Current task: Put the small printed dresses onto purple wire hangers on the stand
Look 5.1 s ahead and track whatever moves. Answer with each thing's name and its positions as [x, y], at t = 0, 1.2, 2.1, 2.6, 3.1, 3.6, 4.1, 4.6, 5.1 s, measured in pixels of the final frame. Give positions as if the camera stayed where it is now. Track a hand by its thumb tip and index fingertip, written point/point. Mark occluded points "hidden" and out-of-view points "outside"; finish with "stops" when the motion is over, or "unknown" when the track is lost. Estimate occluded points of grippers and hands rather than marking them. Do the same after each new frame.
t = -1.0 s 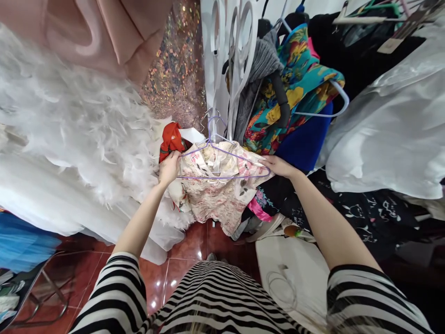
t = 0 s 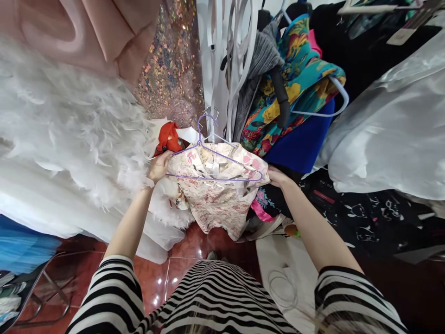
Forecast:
purple wire hanger: [210, 162] [209, 157] [225, 154] [221, 157] [220, 158] [219, 161] [225, 165] stops
left hand: [169, 156]/[174, 157] [172, 159]/[173, 161] [179, 153]/[178, 157] [175, 171]/[171, 161] [166, 173]/[165, 165] [173, 168]/[176, 152] [176, 159]/[174, 143] [171, 140]/[170, 125] [168, 135]/[172, 128]

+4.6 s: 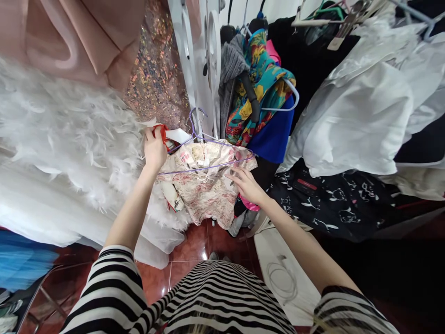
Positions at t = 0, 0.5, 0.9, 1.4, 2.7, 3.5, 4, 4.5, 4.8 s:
white printed dress with red trim: [163, 141] [161, 143] [166, 145] [166, 147] [174, 149] [181, 160] [183, 186] [200, 212] [200, 203]
left hand: [162, 141]/[160, 129] [159, 137]/[162, 131] [171, 153]/[176, 148] [169, 158]/[176, 158] [184, 156]/[183, 151] [195, 200]/[202, 201] [189, 209]/[196, 205] [169, 183]/[178, 169] [176, 186]/[183, 187]
right hand: [237, 183]/[221, 176] [228, 177]/[213, 171] [220, 172]/[208, 165] [210, 170]/[199, 164] [198, 167]/[189, 147] [196, 153]/[191, 154] [190, 193]/[187, 190] [208, 212]/[208, 210] [210, 202]/[210, 202]

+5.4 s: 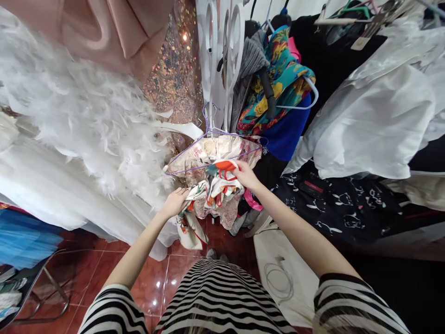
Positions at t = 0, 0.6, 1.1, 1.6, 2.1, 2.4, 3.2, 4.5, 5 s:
white printed dress with red trim: [209, 194] [230, 176] [225, 180] [230, 189] [223, 181] [214, 191] [218, 198] [219, 199] [236, 197]
left hand: [187, 200]/[189, 200] [197, 197]/[194, 201] [209, 188]/[202, 163] [215, 187]/[213, 185] [205, 162]/[202, 166] [207, 166]/[202, 174] [211, 179]/[210, 183] [222, 178]/[217, 171] [189, 149]/[190, 145]
right hand: [224, 169]/[220, 167] [243, 141]/[241, 139] [223, 158]/[219, 155] [227, 161]/[231, 164] [231, 156]/[228, 160] [237, 176]/[229, 169] [211, 178]/[196, 166] [223, 182]/[219, 184] [234, 163]/[237, 174]

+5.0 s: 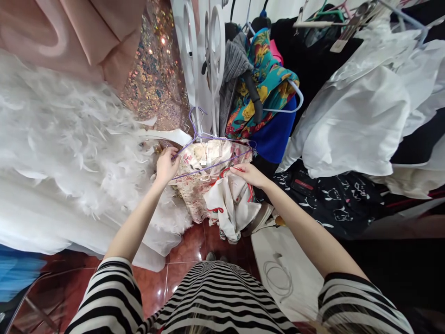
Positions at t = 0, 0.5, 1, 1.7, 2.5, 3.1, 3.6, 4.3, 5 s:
purple wire hanger: [205, 155] [200, 155] [197, 155] [195, 156] [196, 155] [197, 156] [198, 157] stops
white printed dress with red trim: [231, 204] [236, 194] [230, 192] [223, 180] [222, 187] [221, 186] [217, 183] [218, 185] [221, 185]
left hand: [178, 157]/[179, 153] [167, 150]/[174, 148] [164, 146]/[171, 145] [168, 149]/[175, 148] [169, 150]/[175, 149] [172, 151]/[177, 150] [168, 159]/[174, 153] unknown
right hand: [226, 170]/[230, 180] [247, 155]/[248, 159] [235, 151]/[237, 157] [215, 128]/[211, 138] [231, 151]/[227, 155] [222, 146]/[219, 149] [214, 145]/[207, 144] [216, 151]/[209, 149] [223, 145]/[216, 146]

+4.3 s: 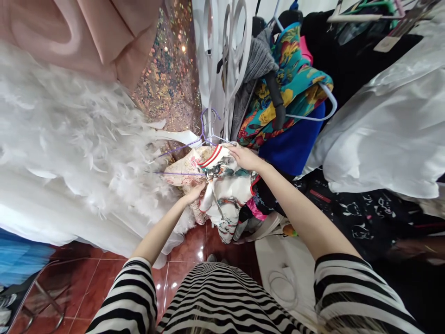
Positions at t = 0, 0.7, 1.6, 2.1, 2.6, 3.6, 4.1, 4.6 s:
white printed dress with red trim: [226, 190] [230, 190] [221, 192] [212, 188] [211, 187] [213, 190] [213, 188] [211, 184]
right hand: [226, 154]/[219, 152] [234, 149]/[226, 149] [238, 149]/[229, 151] [237, 148]/[227, 149] [241, 148]/[234, 147] [233, 151]/[228, 156] [219, 153]/[217, 142] [223, 148]/[219, 150]

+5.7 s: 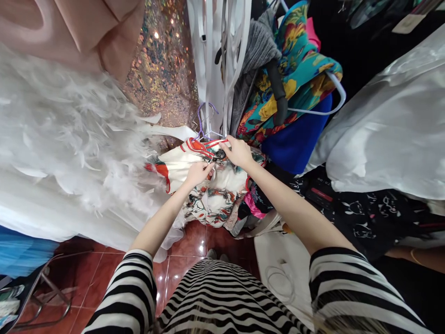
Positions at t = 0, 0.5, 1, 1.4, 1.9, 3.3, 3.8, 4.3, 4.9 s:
left hand: [213, 164]/[212, 177] [213, 161]/[210, 177] [211, 170]/[208, 178] [210, 172]/[211, 177] [202, 186]/[211, 180] [212, 201]/[214, 198] [218, 197]/[216, 196] [213, 212]/[217, 212] [216, 224]/[221, 225]
right hand: [217, 144]/[221, 146] [220, 143]/[216, 149] [202, 162]/[205, 153] [206, 151]/[207, 151] [204, 137]/[204, 140] [211, 183]/[206, 189] [210, 191]/[204, 192] [223, 219]/[220, 208] unknown

